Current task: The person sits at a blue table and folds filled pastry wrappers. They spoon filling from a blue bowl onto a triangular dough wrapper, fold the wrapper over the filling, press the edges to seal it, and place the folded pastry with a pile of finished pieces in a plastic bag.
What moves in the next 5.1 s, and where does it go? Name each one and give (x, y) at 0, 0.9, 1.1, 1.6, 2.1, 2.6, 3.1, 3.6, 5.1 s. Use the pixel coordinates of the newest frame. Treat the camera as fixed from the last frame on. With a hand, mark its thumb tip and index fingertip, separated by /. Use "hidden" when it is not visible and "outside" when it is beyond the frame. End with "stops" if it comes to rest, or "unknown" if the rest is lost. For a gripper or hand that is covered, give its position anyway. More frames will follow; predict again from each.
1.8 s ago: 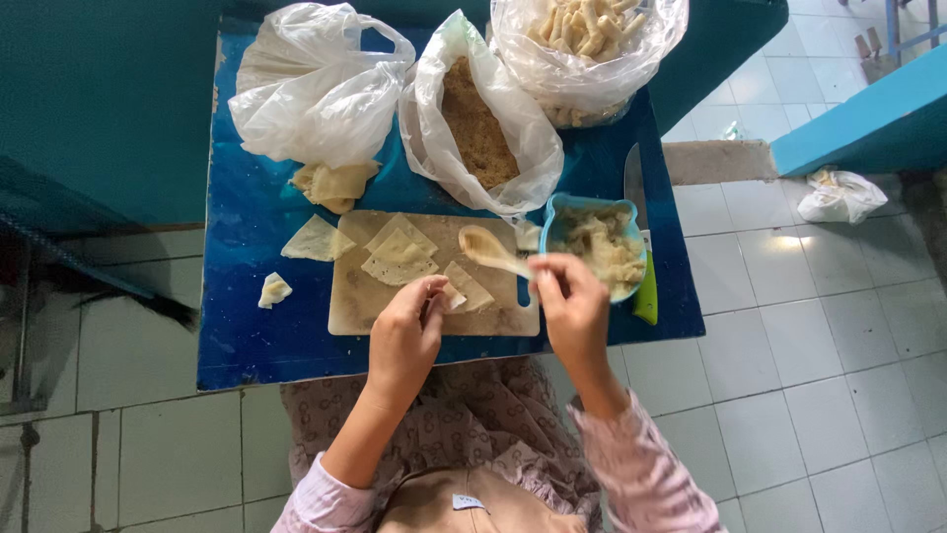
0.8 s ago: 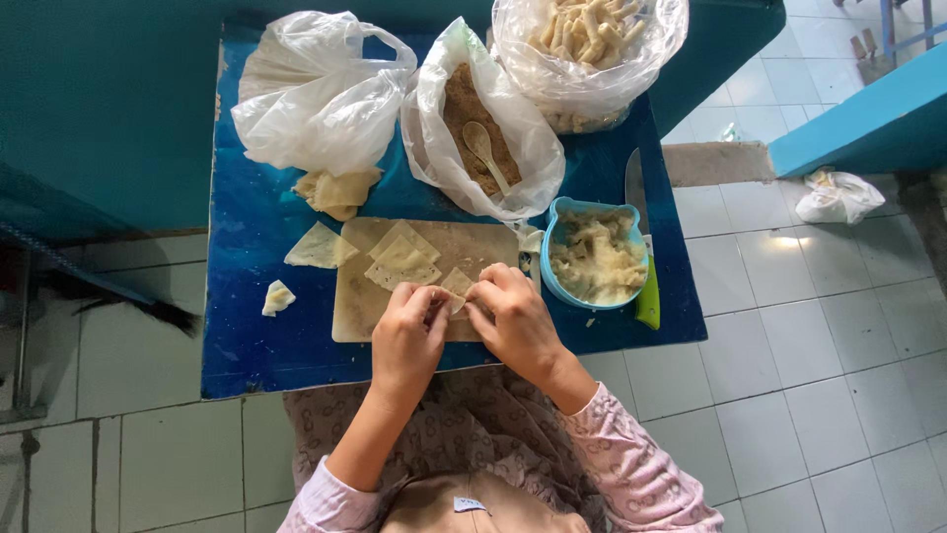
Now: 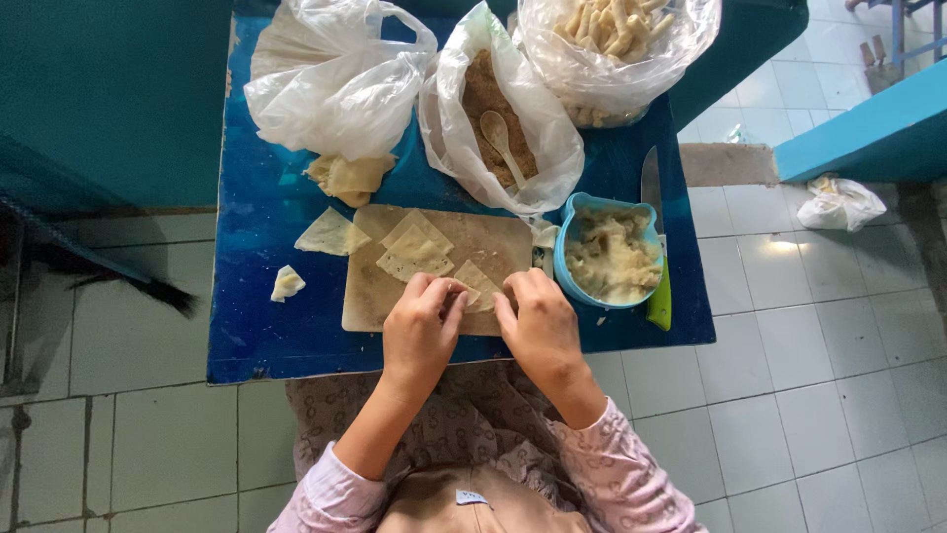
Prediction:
left hand: (466, 296)/(459, 293) (466, 296)/(459, 290) (466, 296)/(460, 291) (468, 298)/(460, 291) (467, 297)/(460, 290) (467, 298)/(456, 277) (460, 321)/(460, 298) (461, 290)/(449, 285) (442, 316)/(449, 292)
right hand: (499, 296)/(509, 291) (495, 288)/(505, 292) (495, 283)/(492, 277) (483, 295)/(504, 293) (488, 290)/(496, 287) (478, 298)/(483, 284) (483, 317)/(478, 299) (475, 294)/(482, 291) (470, 306)/(473, 304)

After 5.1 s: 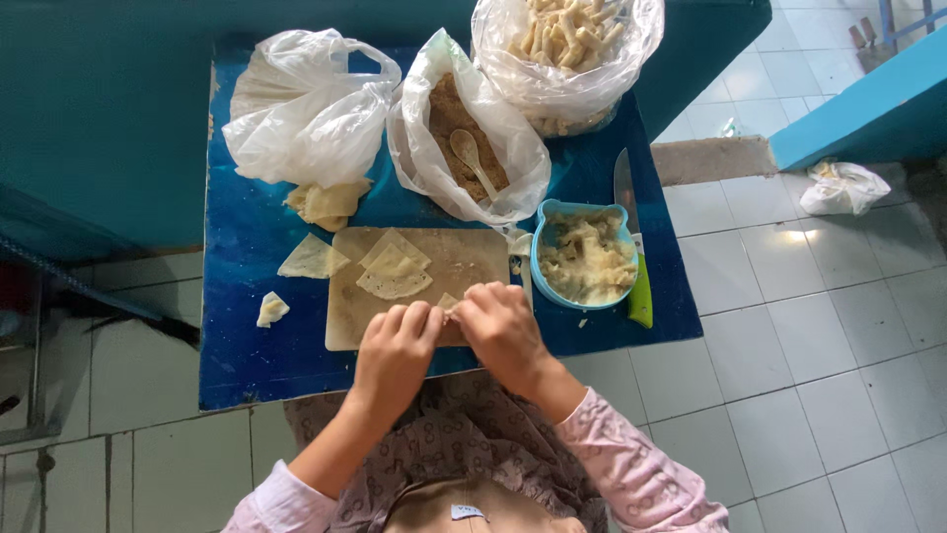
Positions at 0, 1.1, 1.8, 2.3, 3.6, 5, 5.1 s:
small plastic spoon: (472, 161) (472, 161) (472, 161) (472, 161) (493, 159) (460, 316) (459, 318)
triangular pastry wrapper: (447, 306) (448, 279) hidden hidden hidden hidden hidden
triangular pastry wrapper: (394, 275) (394, 275) (394, 275) (392, 273) (454, 299) (433, 307) (434, 307)
left hand: (431, 331)/(436, 307) (355, 321)/(355, 268) (364, 259)/(351, 246) (374, 259)/(358, 256) (437, 311)/(430, 307) (414, 316)/(400, 283) (416, 316)/(400, 283)
right hand: (457, 320)/(460, 317) (479, 303)/(457, 257) (583, 14)/outside (426, 302)/(422, 295) (513, 169)/(515, 165) (502, 339)/(491, 321) (499, 346)/(488, 326)

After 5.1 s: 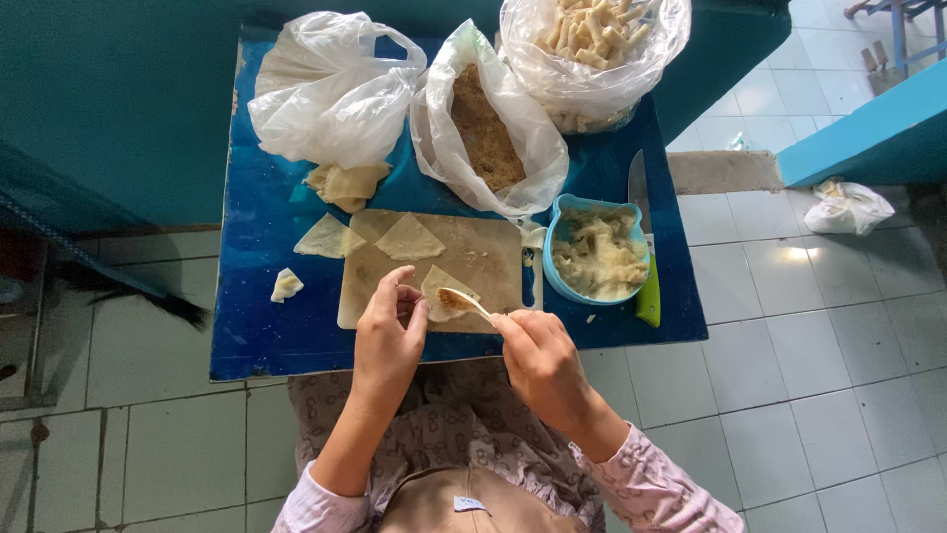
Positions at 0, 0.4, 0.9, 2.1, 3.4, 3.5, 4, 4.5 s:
small plastic spoon: (469, 305) (471, 300) (490, 139) (483, 135) stops
left hand: (424, 302)/(411, 269) (428, 304)/(414, 268) (435, 302)/(427, 290) (435, 305)/(435, 296) (430, 309)/(428, 298) (432, 300)/(424, 295) (428, 307)/(429, 292) (419, 324)/(425, 287)
right hand: (506, 336)/(497, 315) (516, 324)/(506, 306) (520, 164)/(517, 155) (456, 305)/(455, 295) (450, 308)/(452, 301) (447, 298)/(451, 293) (449, 299)/(447, 288) (456, 320)/(447, 284)

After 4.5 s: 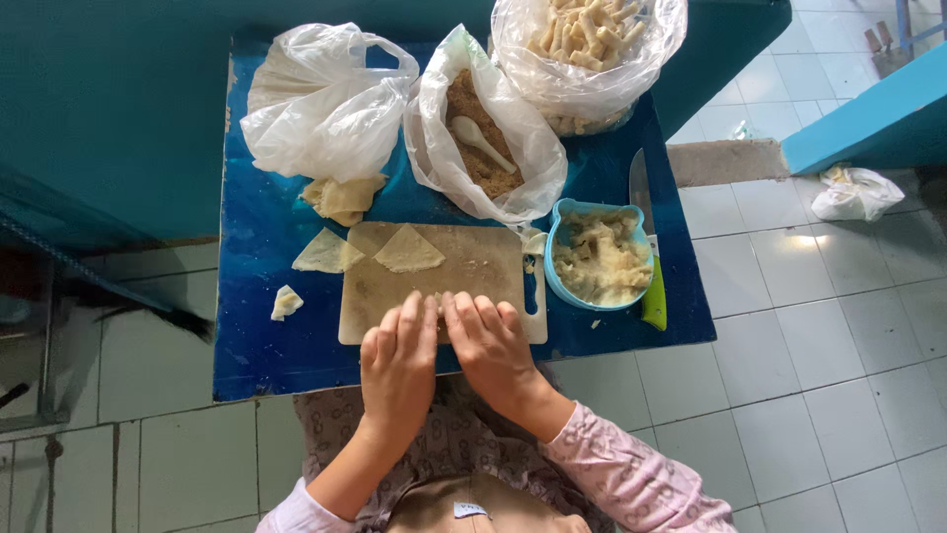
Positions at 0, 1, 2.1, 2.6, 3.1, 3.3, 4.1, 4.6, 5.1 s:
small plastic spoon: (479, 142) (479, 142) (479, 142) (479, 142) (479, 141) (480, 141) (495, 137) (492, 132) (492, 225)
triangular pastry wrapper: (441, 315) (435, 286) hidden hidden hidden hidden hidden hidden hidden
triangular pastry wrapper: (408, 250) (408, 250) (408, 248) (447, 290) stops
left hand: (422, 334)/(427, 297) (365, 273)/(358, 237) (398, 246)/(389, 245) (425, 290)/(414, 274) stops
right hand: (459, 329)/(449, 293) (448, 301)/(444, 280) (431, 283)/(428, 275) (491, 265)/(476, 255) (512, 163)/(507, 158) (516, 161)/(509, 152) (504, 145)/(503, 139) (512, 129)/(509, 129) (531, 228)/(525, 229)

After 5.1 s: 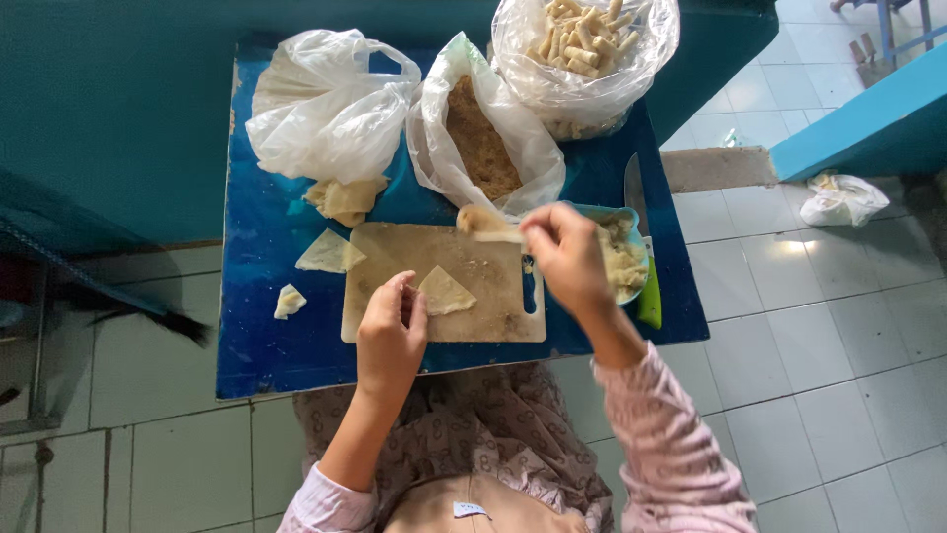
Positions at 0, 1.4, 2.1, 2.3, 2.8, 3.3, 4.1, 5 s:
small plastic spoon: (491, 227) (469, 153) stops
left hand: (421, 297)/(410, 274) (435, 303)/(425, 279) (429, 301)/(428, 277) (434, 305)/(432, 277) (430, 302)/(425, 300) (429, 309)/(435, 293) (438, 325)/(439, 306) (428, 310)/(425, 299)
right hand: (530, 230)/(524, 231) (463, 299)/(472, 297) (456, 295)/(457, 278) (456, 301)/(455, 286) (458, 299)/(457, 293) (459, 314)/(451, 297) (456, 309)/(452, 299) (451, 305)/(451, 296)

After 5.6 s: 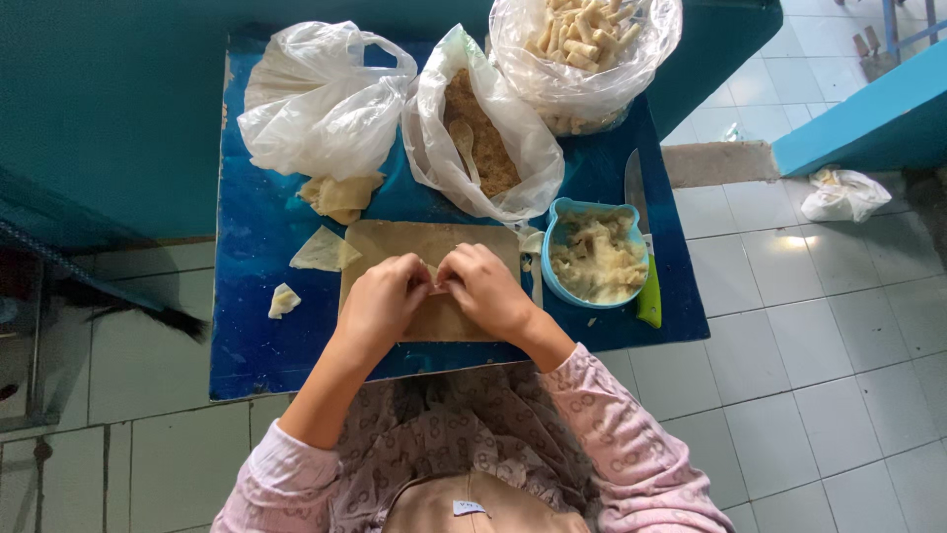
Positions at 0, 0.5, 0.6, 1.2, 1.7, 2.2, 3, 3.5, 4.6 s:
stack of pastry wrappers: (340, 195) (340, 195) (340, 195) (340, 195) (340, 195) (340, 195) (340, 195) (335, 188) (418, 293)
left hand: (427, 284)/(422, 280) (428, 305)/(422, 301) (429, 303)/(419, 299) (427, 307)/(426, 283) (416, 317)/(421, 281) (321, 292)/(308, 251) (265, 288)/(242, 259) (272, 283)/(246, 257) (396, 282)/(420, 266)
right hand: (446, 280)/(443, 277) (439, 304)/(442, 299) (439, 298)/(442, 292) (441, 303)/(434, 290) (460, 307)/(443, 274) (420, 286)/(424, 280) (597, 10)/(590, 11) (345, 201)/(353, 174) (438, 310)/(438, 289)

